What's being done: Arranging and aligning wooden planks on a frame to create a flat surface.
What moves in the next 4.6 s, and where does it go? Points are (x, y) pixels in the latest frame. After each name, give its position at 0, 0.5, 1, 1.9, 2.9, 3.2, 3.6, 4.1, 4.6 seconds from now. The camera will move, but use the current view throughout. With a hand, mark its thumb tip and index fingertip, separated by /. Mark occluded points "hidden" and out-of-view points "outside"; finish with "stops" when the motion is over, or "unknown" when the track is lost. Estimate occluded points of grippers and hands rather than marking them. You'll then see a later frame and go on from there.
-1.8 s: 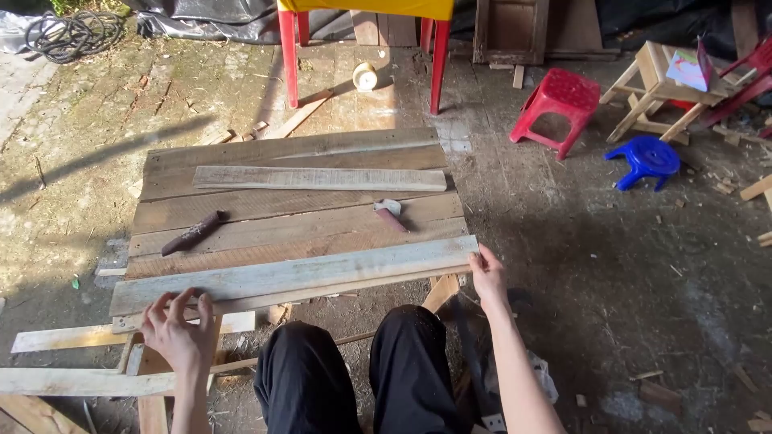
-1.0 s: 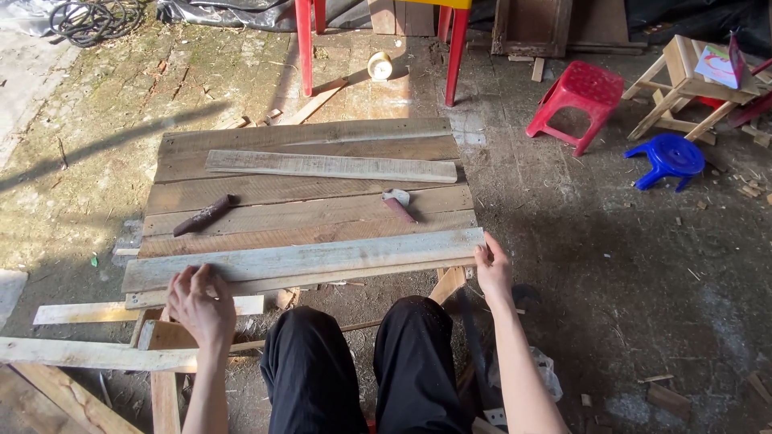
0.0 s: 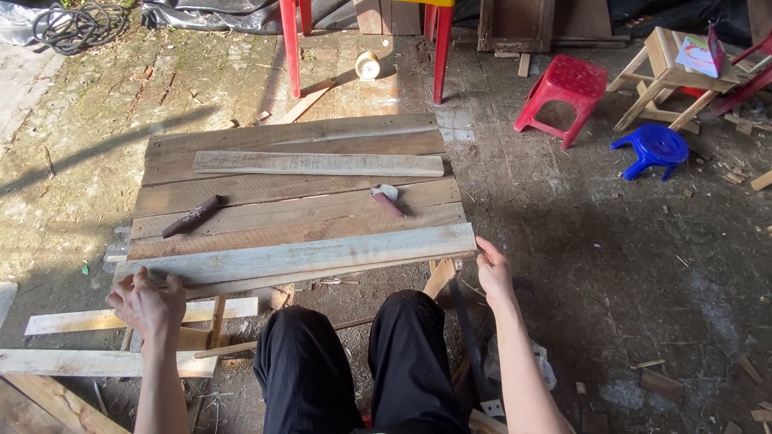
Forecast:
left hand: (168, 277)/(140, 268) (201, 278)/(195, 274) (166, 285)/(147, 276) (134, 284)/(124, 285) stops
right hand: (482, 257)/(477, 238) (474, 251)/(477, 237) (475, 250)/(479, 237) (478, 246)/(481, 237) (476, 242)/(480, 232) (476, 241)/(479, 234) (478, 240)/(479, 236) (478, 234)/(478, 235) (479, 232)/(477, 239)

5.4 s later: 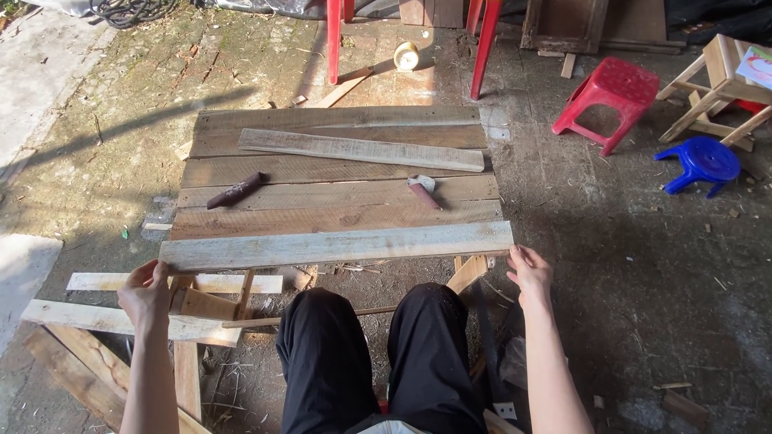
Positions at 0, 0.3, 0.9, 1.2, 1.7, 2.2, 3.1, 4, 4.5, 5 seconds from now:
long pale blue-grey plank: (337, 246) (336, 247) (337, 248) (338, 249) (341, 248) (340, 248) (335, 249) (334, 250) (333, 253) (334, 266)
left hand: (162, 264)/(162, 262) (164, 266)/(160, 262) (164, 269)/(160, 265) (164, 268)/(159, 262) (162, 264)/(156, 261) (165, 265)/(157, 263) (159, 269)/(160, 265) (161, 270)/(160, 260) (167, 273)/(153, 261) (148, 290)/(131, 277)
right hand: (513, 249)/(514, 246) (512, 251)/(515, 248) (511, 252)/(513, 250) (510, 251)/(513, 250) (510, 249)/(516, 251) (510, 250)/(516, 250) (507, 241)/(511, 232) (502, 243)/(511, 234) (509, 249)/(519, 236) (520, 258)/(530, 246)

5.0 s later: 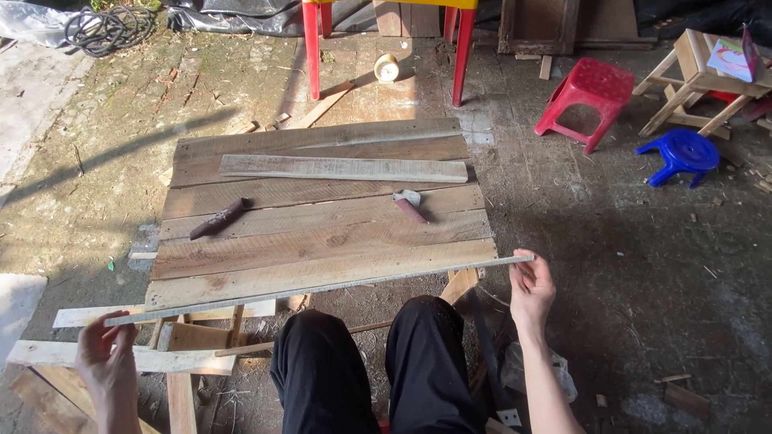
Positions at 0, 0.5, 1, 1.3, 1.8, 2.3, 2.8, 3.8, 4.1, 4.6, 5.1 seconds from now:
long pale blue-grey plank: (323, 288) (325, 280) (319, 258) (321, 249) (319, 236) (322, 241) (321, 240) (336, 236) (336, 235) (334, 234) (333, 247)
left hand: (134, 327)/(115, 314) (138, 320)/(129, 310) (147, 280)/(159, 289) (158, 261)/(162, 256) (159, 253)/(156, 245) (159, 256)/(158, 252) (157, 259)/(156, 254) (166, 258)/(163, 254) (171, 255)/(165, 250) (169, 252)/(165, 248) (162, 266)/(162, 261)
right hand: (511, 266)/(519, 253) (509, 258)/(516, 239) (499, 238)/(506, 230) (496, 231)/(500, 227) (493, 222)/(494, 210) (492, 226)/(498, 218) (491, 224)/(496, 217) (496, 218)/(499, 213) (496, 219)/(499, 214) (496, 217)/(497, 212) (497, 229)/(501, 224)

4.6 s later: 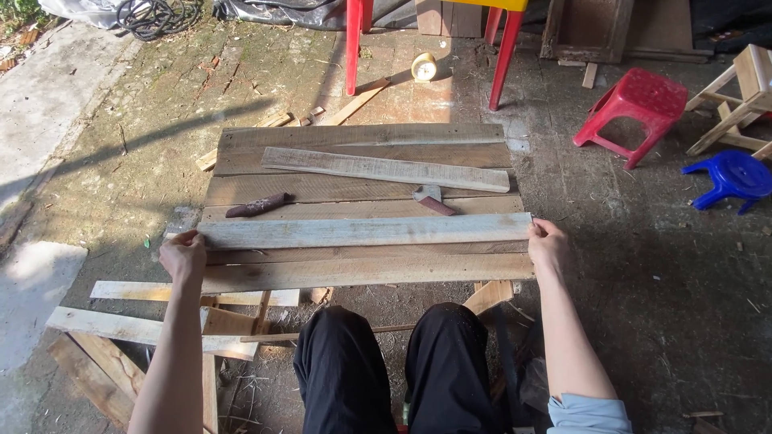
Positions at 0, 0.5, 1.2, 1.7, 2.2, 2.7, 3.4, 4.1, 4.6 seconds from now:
long pale blue-grey plank: (363, 231) (361, 244) (359, 241) (357, 240) (357, 239) (359, 239) (357, 239) (349, 342) (396, 383)
left hand: (203, 236)/(199, 231) (196, 248)/(196, 243) (196, 247)/(192, 240) (189, 251)/(191, 244) (191, 247)/(190, 245) (190, 249)/(191, 247) (189, 249)/(190, 245) (145, 359)/(155, 347) (203, 409)/(218, 393)
right hand: (530, 228)/(532, 223) (531, 241)/(535, 236) (527, 234)/(533, 227) (527, 235)/(534, 229) (525, 235)/(531, 235) (534, 234)/(535, 240) (532, 234)/(529, 240) (554, 333)/(546, 332) (580, 367)/(569, 357)

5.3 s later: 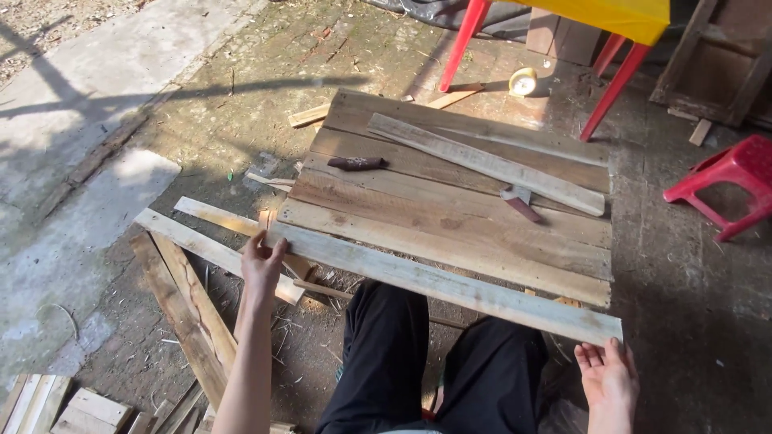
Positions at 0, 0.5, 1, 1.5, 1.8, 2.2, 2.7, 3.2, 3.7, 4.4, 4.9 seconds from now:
long pale blue-grey plank: (437, 282) (426, 276) (418, 278) (433, 279) (433, 279) (433, 279) (433, 279) (433, 279) (433, 279) (420, 274) (419, 272)
left hand: (285, 242)/(265, 232) (277, 242)/(272, 229) (270, 242)/(263, 229) (280, 212)/(260, 205) (308, 167)/(288, 167) (308, 170)/(301, 173) (310, 166)/(301, 168) (311, 165)/(302, 167) (314, 158)/(293, 149) (262, 235)/(261, 236) (264, 229)/(266, 233)
right hand: (610, 338)/(608, 339) (593, 329)/(599, 325) (588, 330)/(591, 327) (636, 299)/(634, 290) (617, 211)/(617, 211) (601, 210)/(603, 209) (603, 208)/(605, 207) (602, 202)/(605, 204) (613, 208)/(617, 218) (596, 329)/(596, 314) (595, 322)/(599, 316)

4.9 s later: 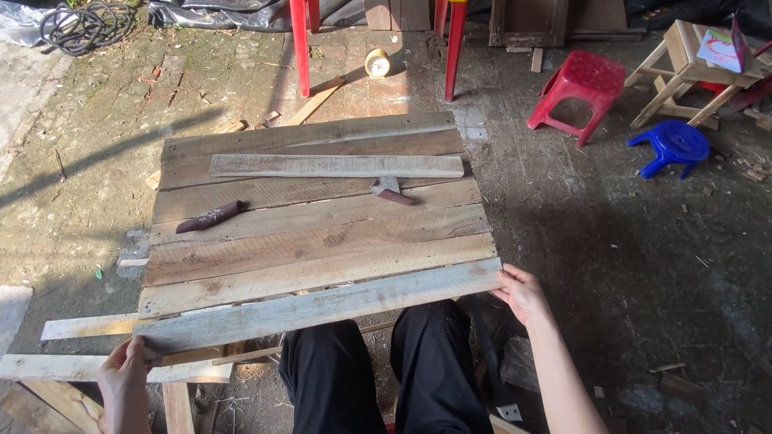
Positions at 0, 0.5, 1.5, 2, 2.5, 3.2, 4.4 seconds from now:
left hand: (138, 335)/(145, 336) (139, 335)/(151, 336) (160, 312)/(151, 314) (145, 314)/(150, 312) (123, 315)/(143, 316) (128, 325)/(145, 320) (146, 305)/(146, 309)
right hand: (498, 274)/(502, 265) (499, 271)/(502, 262) (487, 245)/(494, 244) (485, 243)/(489, 248) (482, 243)/(493, 242) (491, 243)/(501, 233) (488, 249)/(493, 237)

